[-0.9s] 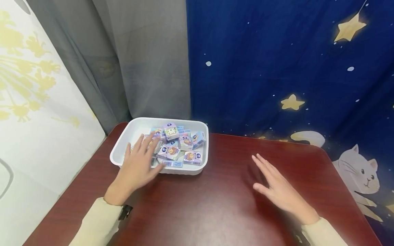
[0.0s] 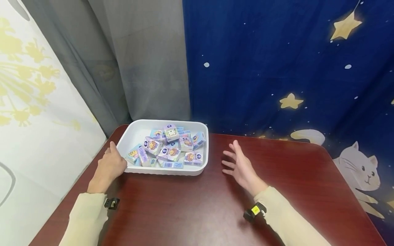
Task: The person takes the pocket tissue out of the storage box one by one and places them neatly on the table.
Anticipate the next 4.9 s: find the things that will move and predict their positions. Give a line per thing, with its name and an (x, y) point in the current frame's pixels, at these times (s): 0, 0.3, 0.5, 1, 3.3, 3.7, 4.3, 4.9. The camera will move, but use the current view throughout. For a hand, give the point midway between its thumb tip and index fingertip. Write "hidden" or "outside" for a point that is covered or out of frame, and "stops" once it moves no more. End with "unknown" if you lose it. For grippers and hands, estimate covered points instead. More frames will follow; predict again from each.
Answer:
white plastic storage box: (163, 147) (163, 147) (163, 147) (164, 148) (210, 202) stops
purple tissue pack with white cartoon: (171, 133) (171, 133) (171, 133) (171, 133) (217, 182) stops
purple tissue pack with orange cartoon: (152, 146) (152, 146) (152, 146) (152, 145) (194, 203) stops
purple tissue pack with yellow cartoon: (143, 155) (143, 155) (143, 155) (143, 156) (186, 224) stops
purple tissue pack with orange cartoon: (169, 153) (169, 153) (169, 153) (170, 153) (218, 216) stops
left hand: (110, 151) (110, 152) (111, 153) (111, 153) (159, 181) stops
right hand: (228, 143) (213, 146) (208, 149) (204, 150) (269, 216) unknown

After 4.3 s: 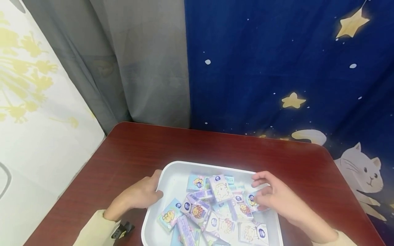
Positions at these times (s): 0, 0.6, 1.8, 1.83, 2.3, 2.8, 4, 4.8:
purple tissue pack with white cartoon: (220, 188) (221, 188) (224, 183) (224, 182) (237, 173) (254, 159) (267, 158) (268, 158)
right hand: (251, 190) (221, 182) (222, 181) (223, 180) (236, 169) (254, 157) (269, 156) (273, 154)

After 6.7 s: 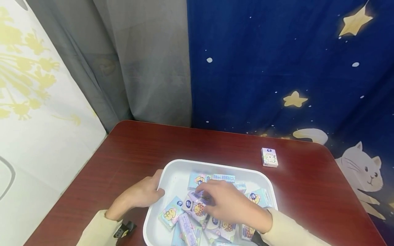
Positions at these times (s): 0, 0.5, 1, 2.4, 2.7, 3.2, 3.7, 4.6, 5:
purple tissue pack with orange cartoon: (197, 207) (197, 209) (202, 208) (243, 174) (254, 167) (272, 156) (282, 154) (285, 157) (283, 158)
right hand: (195, 203) (190, 205) (196, 205) (241, 170) (253, 162) (271, 151) (284, 152) (288, 156) (287, 156)

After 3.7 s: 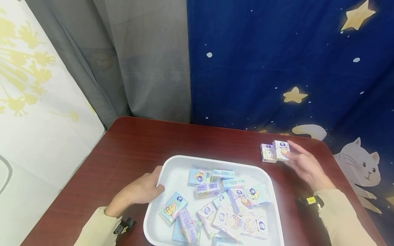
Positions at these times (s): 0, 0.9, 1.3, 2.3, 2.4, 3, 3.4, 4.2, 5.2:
left hand: (161, 178) (161, 179) (161, 179) (164, 171) stops
right hand: (284, 149) (287, 152) (286, 152) (285, 153) (284, 153) (288, 154) (279, 155) (227, 174) (177, 233)

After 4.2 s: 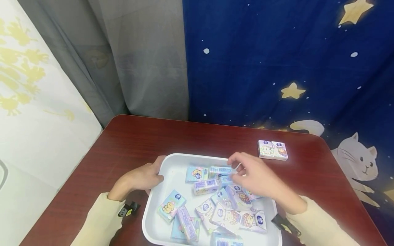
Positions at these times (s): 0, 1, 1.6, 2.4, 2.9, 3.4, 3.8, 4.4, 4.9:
purple tissue pack with yellow cartoon: (187, 224) (189, 225) (195, 222) (222, 189) (242, 171) (261, 157) (274, 151) (294, 150) (297, 153)
right hand: (226, 171) (176, 230) (190, 221) (219, 182) (240, 165) (261, 151) (272, 146) (297, 147) (301, 151)

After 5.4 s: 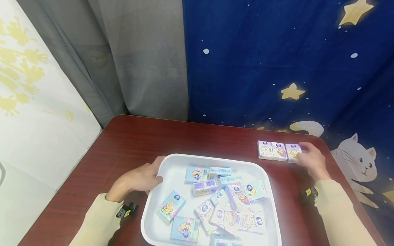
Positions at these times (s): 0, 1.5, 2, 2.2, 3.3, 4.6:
right hand: (299, 151) (300, 150) (292, 145) (277, 149) (218, 213) (215, 218)

